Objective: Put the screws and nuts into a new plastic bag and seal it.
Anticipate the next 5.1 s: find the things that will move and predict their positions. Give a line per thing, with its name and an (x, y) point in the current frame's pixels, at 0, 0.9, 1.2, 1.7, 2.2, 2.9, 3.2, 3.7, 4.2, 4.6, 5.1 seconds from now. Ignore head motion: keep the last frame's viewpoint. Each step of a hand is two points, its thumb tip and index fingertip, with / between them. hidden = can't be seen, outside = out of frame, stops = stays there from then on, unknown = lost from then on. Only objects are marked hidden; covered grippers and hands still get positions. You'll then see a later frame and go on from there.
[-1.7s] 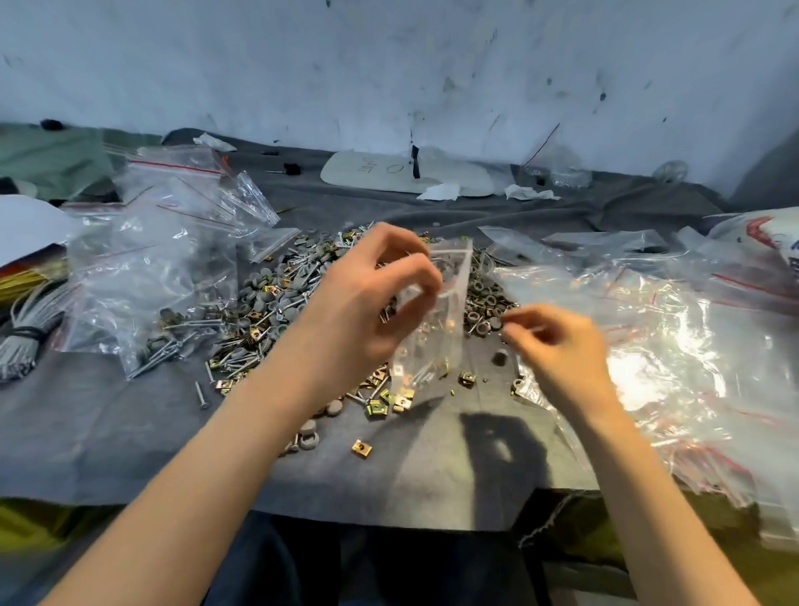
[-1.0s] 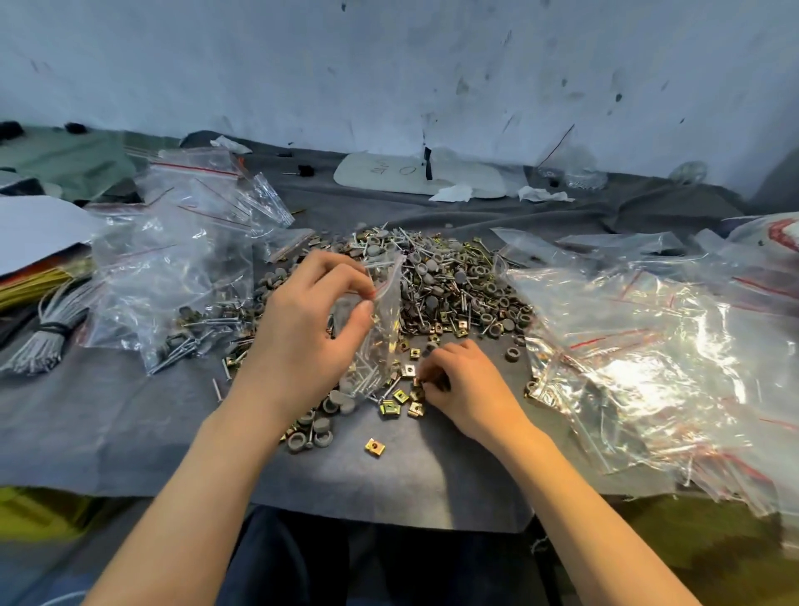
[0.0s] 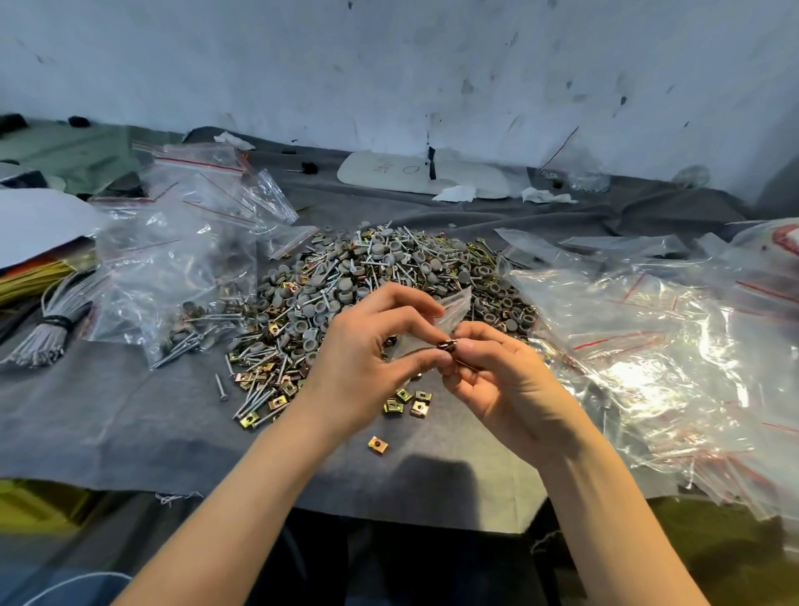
small clear zip bag with screws and nuts: (427, 330) (434, 334) (437, 337) (437, 341) (429, 346) (423, 351) (421, 375) (426, 382) (413, 333) (421, 356) (432, 357)
brass square clip nut: (447, 346) (448, 349) (449, 355) (447, 356) (459, 338) (455, 348) (456, 368) (462, 386) (436, 308) (452, 312) (452, 302)
left hand: (449, 356)/(444, 339) (445, 362)/(443, 346) (449, 365)/(449, 343) (448, 363)/(440, 347) (456, 346)/(450, 332) (454, 353)/(444, 339) (452, 374)/(441, 365) (446, 381)/(444, 374) (437, 310)/(432, 301) (450, 316)/(447, 307) (438, 303)/(441, 301)
right hand: (451, 353)/(455, 337) (461, 372)/(475, 344) (460, 375)/(480, 353) (456, 371)/(483, 351) (460, 356)/(459, 319) (452, 360)/(457, 350) (457, 384)/(463, 377) (472, 394)/(468, 386) (502, 252)/(495, 253) (464, 294)/(452, 295) (450, 306)/(447, 292)

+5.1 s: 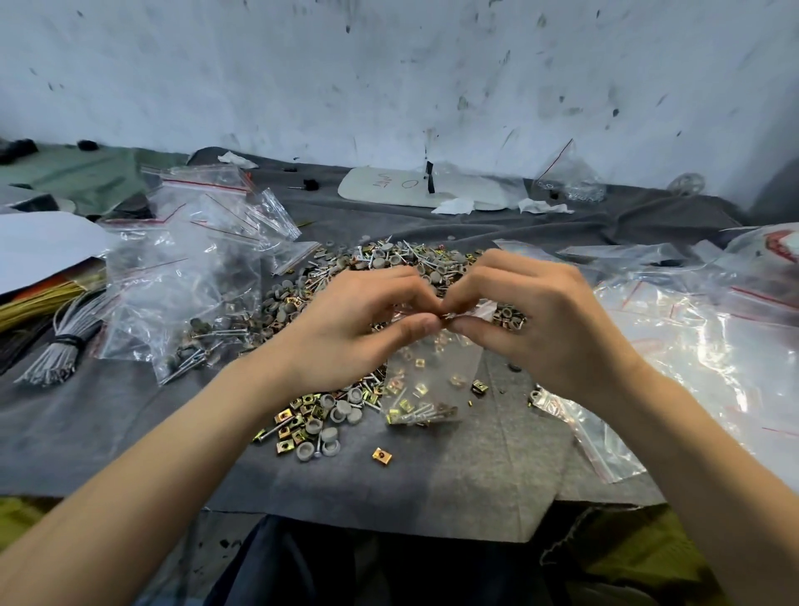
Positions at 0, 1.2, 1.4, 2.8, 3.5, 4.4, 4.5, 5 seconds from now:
small clear zip bag with screws and nuts: (432, 369) (369, 337) (362, 354) (374, 387) (388, 408) (389, 404) (388, 406) (381, 410)
brass square clip nut: (382, 456) (413, 425) stops
brass square clip nut: hidden hidden hidden (435, 399) (433, 326) (429, 338) stops
left hand: (437, 316)/(439, 314) (369, 280)/(360, 284) (367, 312)/(360, 314) (370, 333)/(373, 334) (431, 330)/(425, 317) (426, 337)/(421, 332) (425, 341)/(416, 337) (417, 344)/(418, 331)
right hand: (448, 318)/(445, 305) (390, 429)/(386, 420) (424, 404)/(417, 396) (437, 405)/(437, 398) (432, 342)/(444, 319) (417, 358)/(418, 326) stops

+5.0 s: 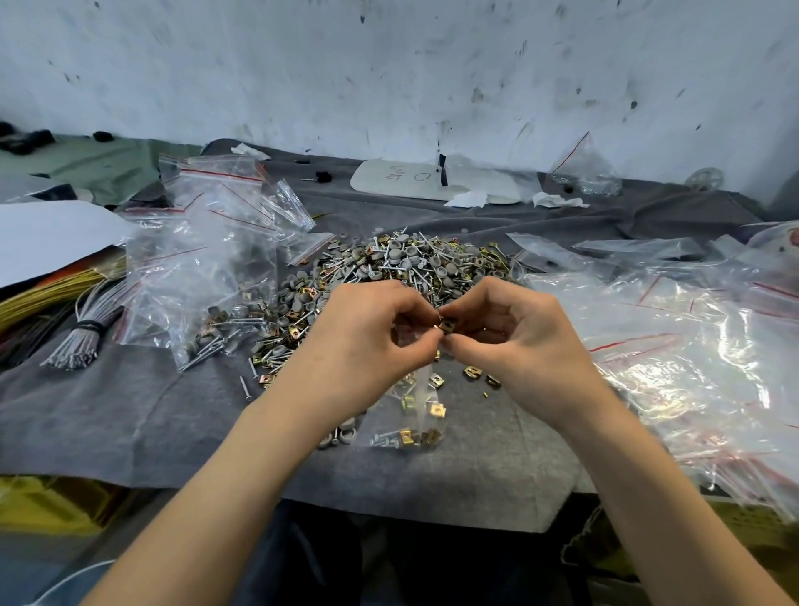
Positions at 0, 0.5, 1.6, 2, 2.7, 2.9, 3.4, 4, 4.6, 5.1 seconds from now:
small clear zip bag with screws and nuts: (402, 397) (408, 405) (405, 404) (405, 408) (406, 417) (406, 419) (404, 403) (406, 391) (417, 383) (415, 366)
brass square clip nut: (446, 325) (440, 330) (448, 343) (443, 334) (438, 344) (439, 346) (436, 347) (427, 312) (445, 330) hidden
left hand: (438, 333)/(439, 319) (430, 345)/(426, 332) (441, 347)/(438, 340) (432, 342)/(432, 329) (429, 353)/(433, 344) (433, 347)/(437, 340) (411, 328)/(434, 338) (416, 313)/(423, 313) (440, 335)/(442, 327) (416, 327)/(424, 326)
right hand: (437, 343)/(443, 320) (438, 348)/(443, 330) (438, 355)/(440, 360) (434, 349)/(433, 358) (434, 359)/(422, 359) (428, 364)/(418, 362) (442, 362)/(427, 360) (434, 313)/(421, 320) (443, 329)/(425, 337) (483, 281)/(464, 281)

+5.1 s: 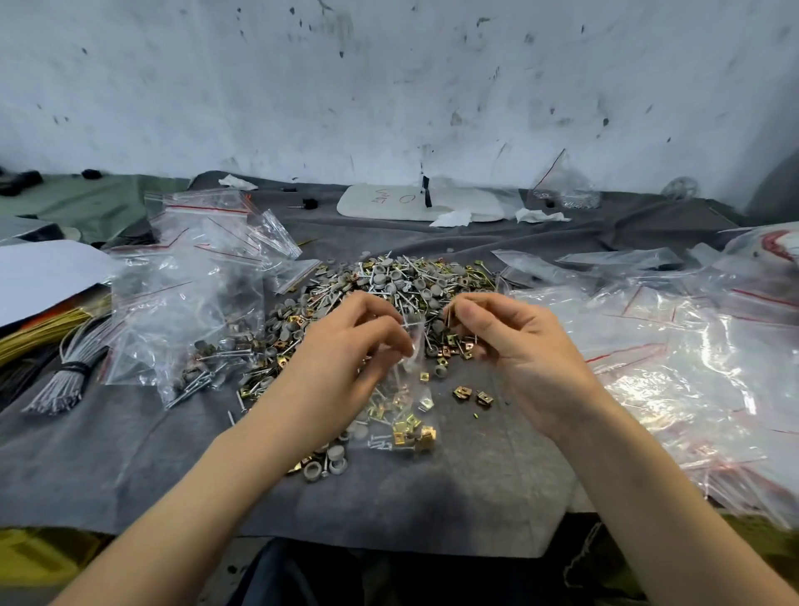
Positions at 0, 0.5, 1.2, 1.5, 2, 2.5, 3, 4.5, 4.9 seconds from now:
small clear zip bag with screws and nuts: (399, 394) (418, 391) (423, 388) (392, 367) (360, 356) (364, 376) (399, 385) (387, 363) (389, 363)
round grey cap: hidden hidden hidden hidden hidden (441, 360) (414, 288) hidden hidden
left hand: (399, 354)/(407, 353) (421, 354)/(429, 357) (424, 345)/(432, 344) (392, 338)/(393, 316) (356, 300)/(349, 309) (372, 335)/(370, 334) (412, 350)/(422, 338) (384, 324)/(384, 327) (386, 327)/(393, 327)
right hand: (460, 307)/(442, 307) (445, 308)/(424, 308) (445, 308)/(439, 301) (477, 354)/(475, 345) (457, 387)/(456, 373) (433, 360)/(435, 356) (410, 293)/(424, 279) (444, 323)/(443, 317) (408, 292)/(402, 284)

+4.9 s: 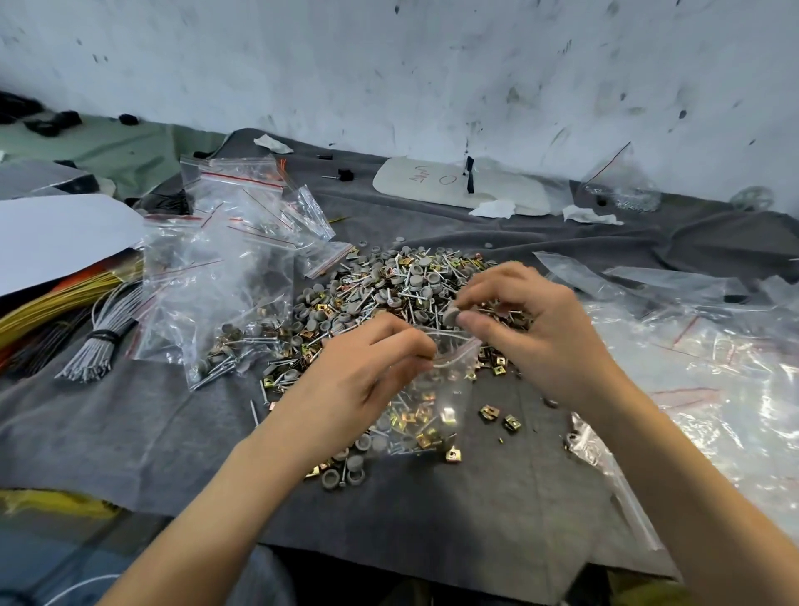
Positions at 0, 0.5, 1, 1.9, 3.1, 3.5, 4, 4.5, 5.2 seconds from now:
small clear zip bag with screws and nuts: (424, 395) (427, 394) (424, 393) (335, 362) (344, 367) (392, 389) (367, 370) (359, 379) (423, 403)
round grey cap: hidden hidden hidden hidden (382, 419) (453, 306) hidden hidden hidden
left hand: (426, 356)/(432, 354) (425, 364)/(427, 363) (418, 362)/(424, 363) (324, 318)/(326, 320) (332, 326)/(333, 329) (386, 354)/(390, 358) (357, 331)/(360, 336) (350, 343)/(348, 347) (416, 366)/(413, 369)
right hand: (453, 319)/(448, 309) (470, 354)/(466, 342) (462, 285)/(455, 276) (399, 352)/(398, 344) (379, 417)/(379, 408) (450, 302)/(458, 299) (418, 391)/(414, 394) (402, 421)/(400, 418) (464, 376)/(461, 366)

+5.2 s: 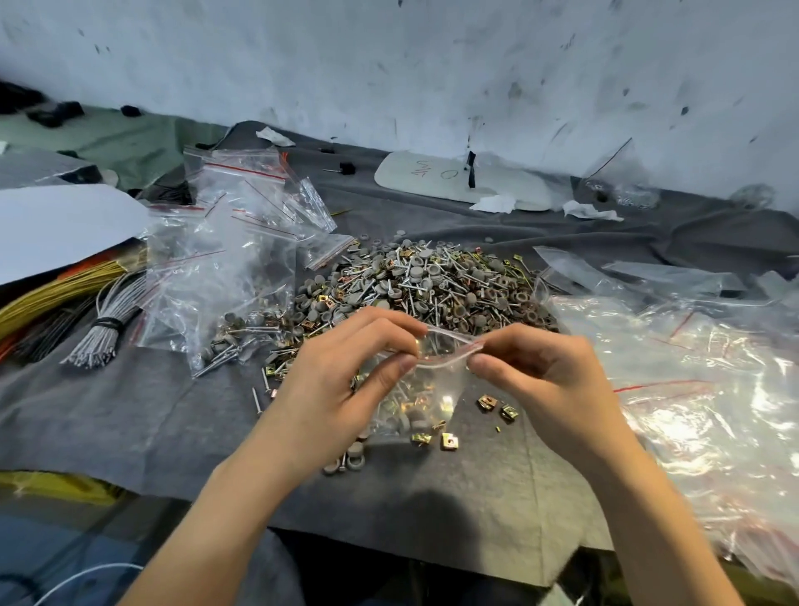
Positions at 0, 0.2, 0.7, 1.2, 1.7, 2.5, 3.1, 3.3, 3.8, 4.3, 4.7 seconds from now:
small clear zip bag with screws and nuts: (422, 387) (427, 401) (430, 408) (433, 410) (435, 416) (434, 417) (436, 419) (433, 419) (430, 420) (464, 395) (469, 394)
left hand: (416, 352)/(413, 355) (423, 360)/(425, 363) (399, 356)/(398, 358) (412, 360)/(410, 364) (434, 369)/(425, 371) (431, 370)/(425, 374) (450, 374)/(426, 389) (454, 375)/(421, 391) (453, 370)/(409, 390) (442, 394)/(432, 325) (461, 373)/(458, 385)
right hand: (463, 363)/(460, 352) (477, 374)/(469, 357) (482, 376)/(484, 377) (469, 376)/(473, 375) (437, 380)/(444, 371) (443, 378)/(449, 372) (454, 378)/(462, 376) (460, 377)/(476, 382) (459, 387)/(461, 383) (459, 389)/(477, 397) (499, 366)/(552, 396)

